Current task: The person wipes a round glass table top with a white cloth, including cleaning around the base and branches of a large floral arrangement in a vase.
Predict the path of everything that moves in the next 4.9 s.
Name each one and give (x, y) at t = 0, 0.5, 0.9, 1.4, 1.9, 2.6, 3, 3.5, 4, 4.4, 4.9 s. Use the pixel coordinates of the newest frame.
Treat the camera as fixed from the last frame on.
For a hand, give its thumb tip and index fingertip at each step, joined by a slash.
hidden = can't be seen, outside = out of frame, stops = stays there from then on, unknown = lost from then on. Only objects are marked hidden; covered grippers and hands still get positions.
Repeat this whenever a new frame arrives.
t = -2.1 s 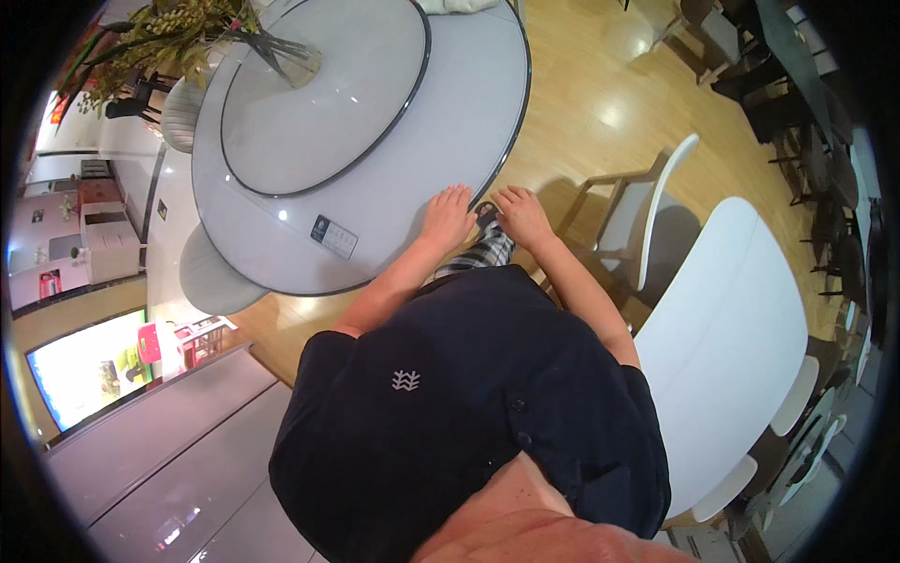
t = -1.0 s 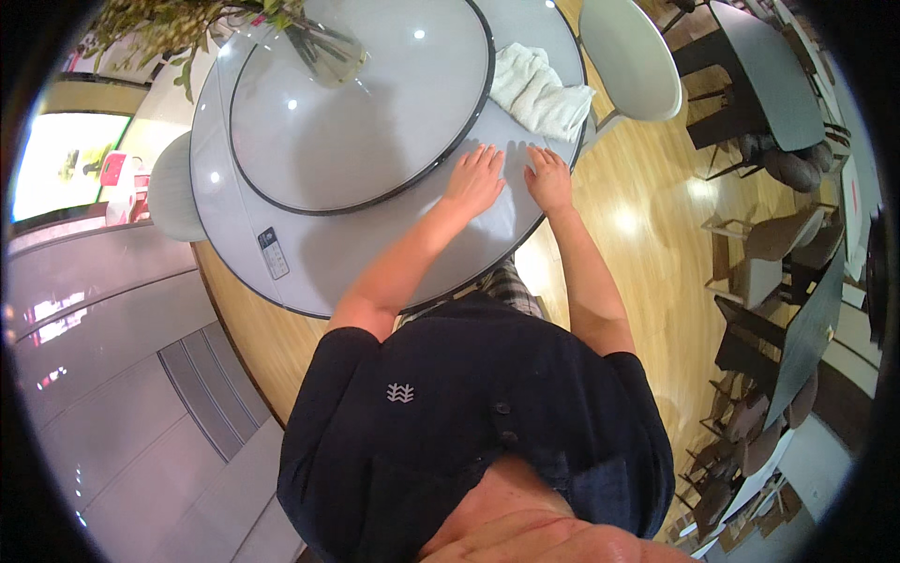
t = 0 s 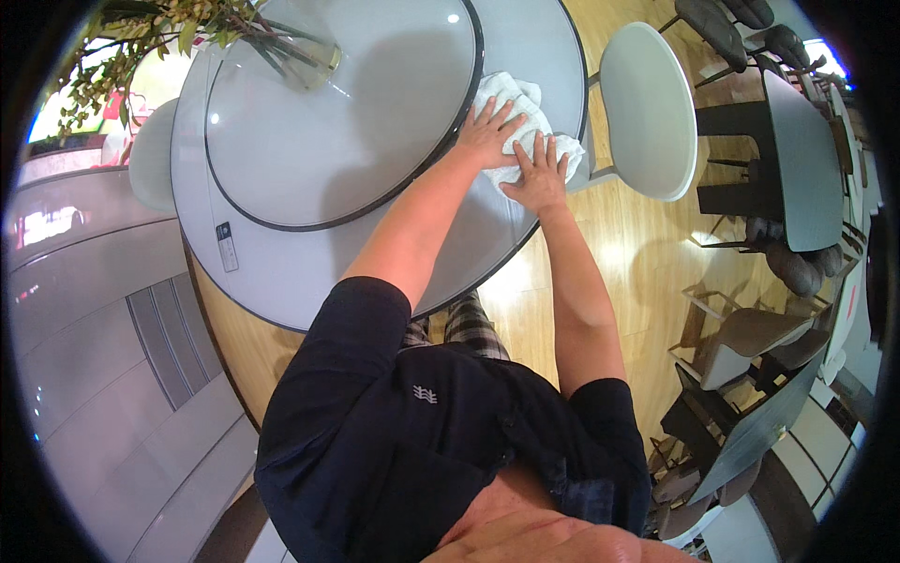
white cloth: (523, 132) (538, 136) (545, 141) (541, 150) (540, 160) (537, 163) (536, 164) (526, 167) (512, 175) (502, 180) (497, 180)
left hand: (518, 162)/(523, 117) (534, 171)/(539, 126) (542, 178)/(549, 132) unknown

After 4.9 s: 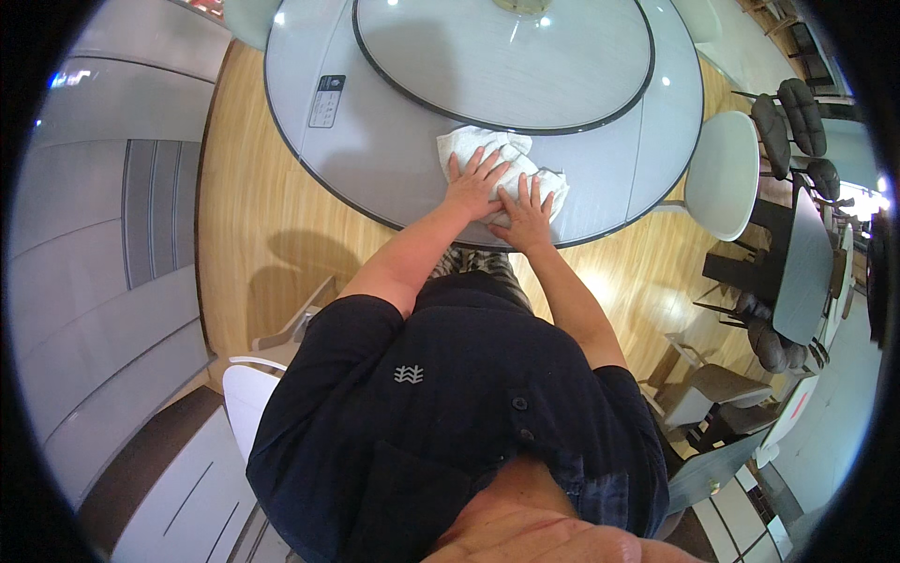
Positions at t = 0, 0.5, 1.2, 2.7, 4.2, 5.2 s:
white cloth: (503, 173) (500, 163) (486, 153) (464, 199) (514, 177) (544, 178)
left hand: (502, 205)/(506, 165) (502, 197)/(500, 157) (493, 181)/(486, 142) unknown
right hand: (491, 231)/(499, 188) (497, 225)/(497, 183) (492, 209)/(486, 166) (476, 254)/(467, 226) (517, 226)/(517, 200) (538, 225)/(543, 196)

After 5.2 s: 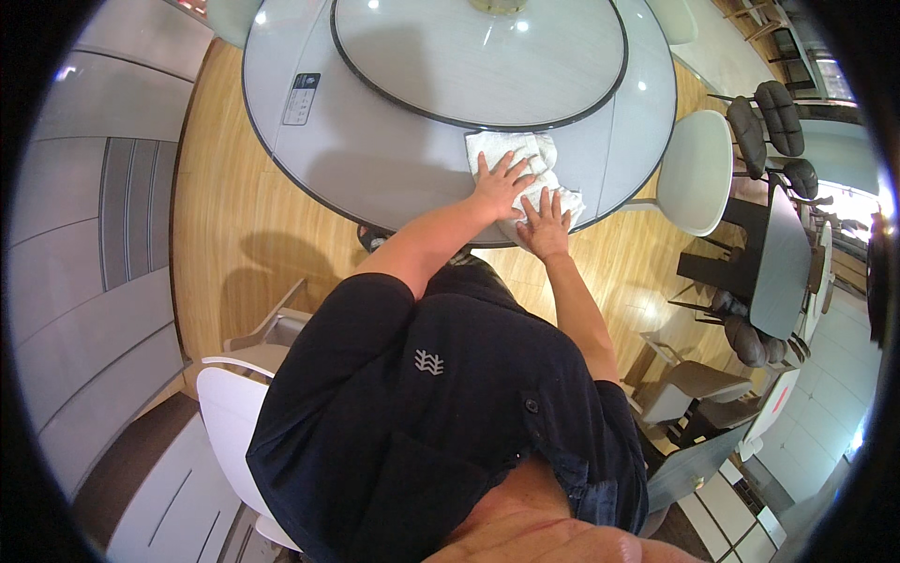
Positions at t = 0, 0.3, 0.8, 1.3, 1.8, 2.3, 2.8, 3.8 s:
white cloth: (525, 180) (522, 181) (524, 181) (516, 178) (509, 176) (495, 178) (480, 184) (494, 181)

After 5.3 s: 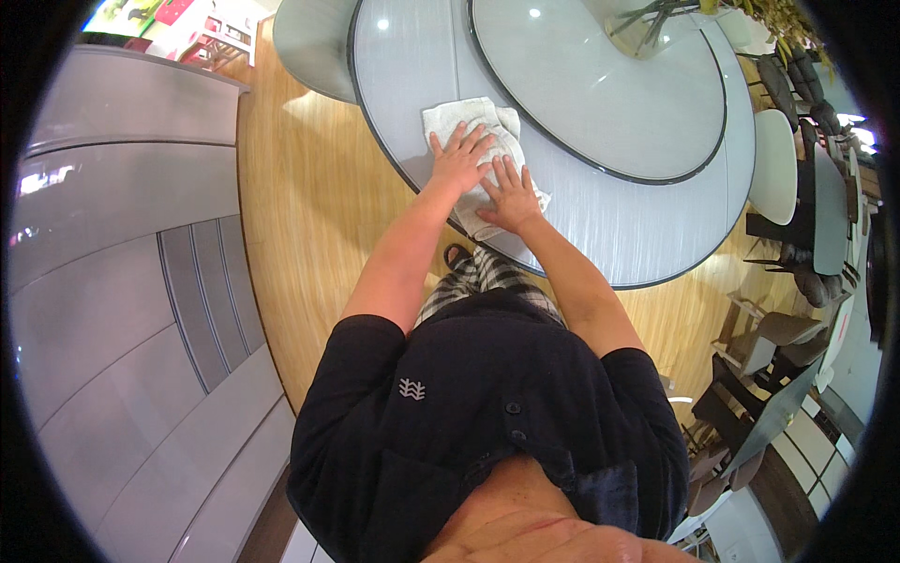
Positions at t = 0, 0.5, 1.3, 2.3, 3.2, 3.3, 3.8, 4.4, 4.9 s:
white cloth: (482, 162) (476, 152) (478, 161) (479, 158) (502, 163) (503, 163) (501, 168) (500, 172) (486, 195)

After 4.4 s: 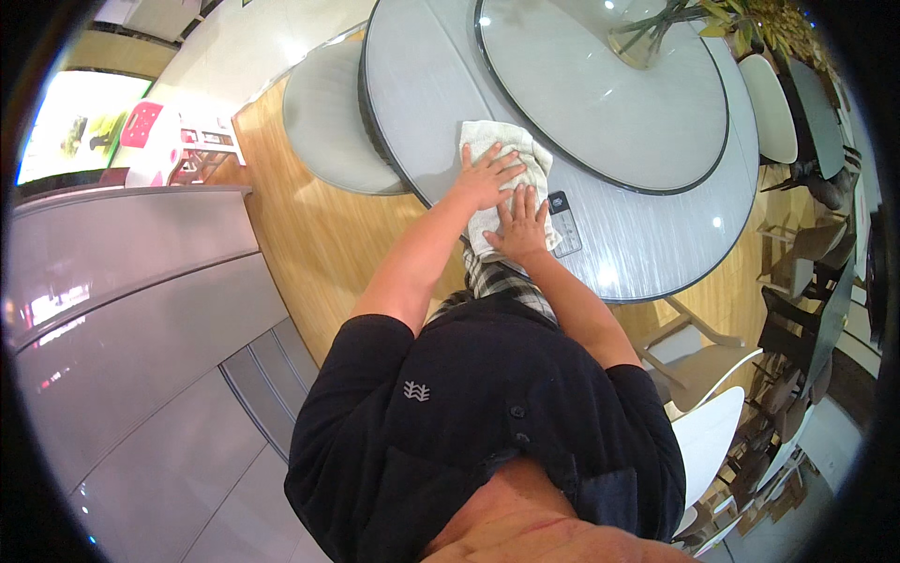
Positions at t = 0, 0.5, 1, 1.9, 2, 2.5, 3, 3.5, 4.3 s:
white cloth: (508, 186) (504, 213) (498, 213) (491, 196) (489, 192) (492, 187) (496, 183) (491, 179) (478, 191)
right hand: (487, 233)/(503, 196) (477, 261)/(496, 224) (467, 261)/(488, 225) (450, 238)/(481, 205) (449, 234)/(481, 200) (442, 217)/(484, 192) (446, 211)/(482, 186) (496, 186)/(503, 157) (480, 200)/(486, 162)

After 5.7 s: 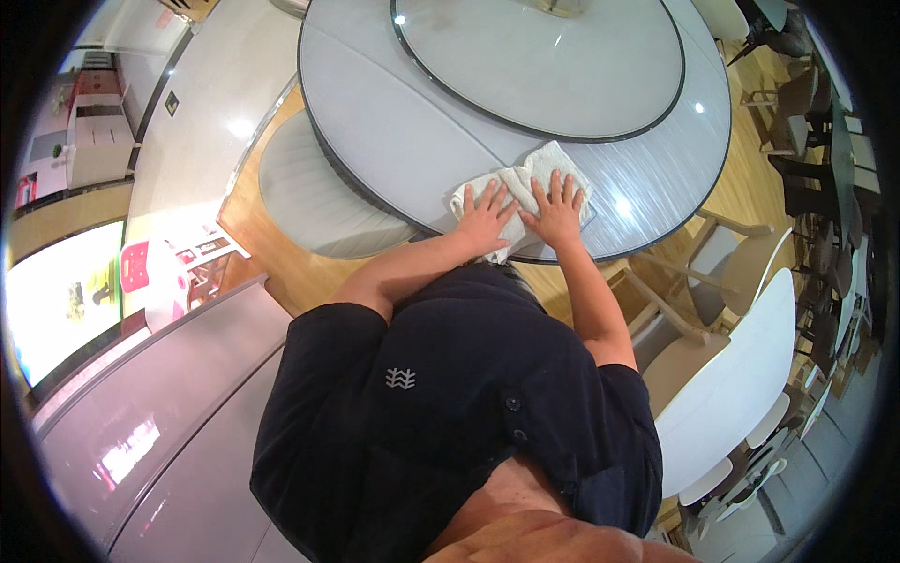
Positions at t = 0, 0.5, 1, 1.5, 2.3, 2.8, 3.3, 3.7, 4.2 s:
white cloth: (520, 198) (537, 212) (560, 208) (552, 193) (509, 175) (495, 169) (539, 174) (543, 177) (523, 170)
left hand: (506, 244)/(515, 201) (516, 251)/(533, 211) (543, 251)/(556, 211) (545, 238)/(548, 196) (515, 222)/(501, 179) unknown

